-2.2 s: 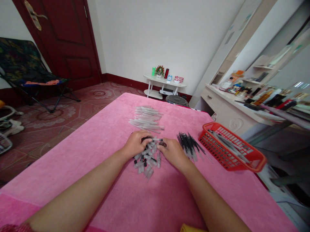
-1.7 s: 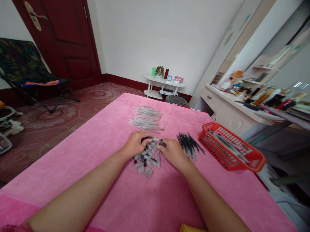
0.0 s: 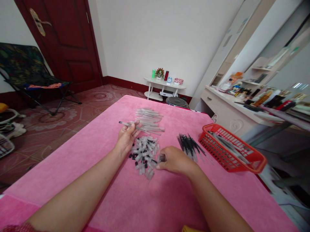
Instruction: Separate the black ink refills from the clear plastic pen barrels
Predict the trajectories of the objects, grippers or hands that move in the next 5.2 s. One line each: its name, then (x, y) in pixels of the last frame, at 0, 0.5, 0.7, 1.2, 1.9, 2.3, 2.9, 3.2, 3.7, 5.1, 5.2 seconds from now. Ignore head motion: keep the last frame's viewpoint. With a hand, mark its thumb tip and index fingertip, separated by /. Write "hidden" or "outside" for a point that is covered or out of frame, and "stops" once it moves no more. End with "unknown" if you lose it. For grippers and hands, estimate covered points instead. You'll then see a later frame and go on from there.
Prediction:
clear plastic pen with black refill: (129, 124) (138, 127) (139, 129) (142, 131) (146, 134) (156, 129) hidden hidden hidden hidden hidden
clear pen cap: (157, 164) (162, 141) (163, 140) (162, 141) (165, 142) (168, 135) hidden hidden hidden hidden hidden
left hand: (135, 123)/(134, 125) (144, 127)/(141, 127) (145, 128)/(142, 127) (147, 129)/(142, 128) (153, 134)/(146, 132) (149, 128)/(149, 123) (129, 121)/(134, 123) (130, 125)/(132, 124) (132, 130)/(132, 128) (133, 128)/(135, 124) (136, 128)/(139, 125)
right hand: (159, 167)/(163, 165) (160, 144)/(159, 145) (161, 144)/(157, 142) (159, 143)/(159, 141) (159, 143)/(161, 146) (166, 137)/(162, 136) (211, 147)/(207, 143) (176, 159)/(171, 158) stops

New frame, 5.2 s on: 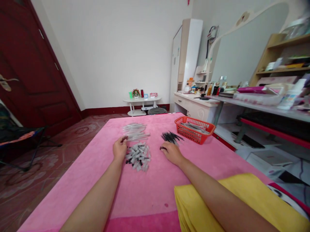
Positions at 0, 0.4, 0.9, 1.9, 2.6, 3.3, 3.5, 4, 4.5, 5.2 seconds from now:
clear plastic pen barrel: hidden (136, 139) (141, 141) (141, 135) (145, 139) (122, 128) (125, 130) (121, 131) (124, 132) (135, 139)
left hand: (126, 140)/(128, 137) (138, 140)/(139, 138) (138, 143)/(141, 141) (136, 138)/(140, 135) (138, 141)/(144, 138) (127, 132)/(127, 130) (129, 134)/(129, 131) (125, 135)/(126, 132) (127, 135)/(128, 132) (136, 140)/(139, 137)
right hand: (163, 149)/(161, 150) (163, 149)/(160, 150) (166, 143)/(165, 143) (159, 137)/(156, 136) (159, 136)/(156, 136) (148, 146)/(145, 145) (140, 151)/(137, 147) (137, 155)/(132, 150) (128, 162)/(127, 164) (148, 140)/(147, 142)

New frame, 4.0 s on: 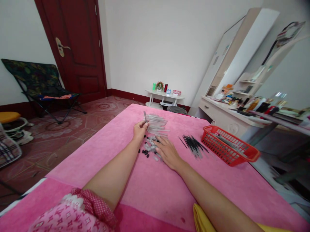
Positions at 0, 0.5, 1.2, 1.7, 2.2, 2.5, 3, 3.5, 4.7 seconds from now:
clear plastic pen barrel: (145, 119) (148, 120) (156, 132) (160, 136) (162, 137) stops
left hand: (149, 123)/(149, 121) (150, 125)/(151, 122) (158, 133)/(161, 131) (161, 136)/(165, 135) stops
right hand: (157, 149)/(152, 142) (148, 153)/(146, 154) (174, 139)/(171, 140) (176, 140)/(175, 137) (177, 141)/(175, 138) (177, 141)/(175, 138) (177, 141)/(174, 137) (179, 139)/(178, 136) (177, 139)/(177, 140)

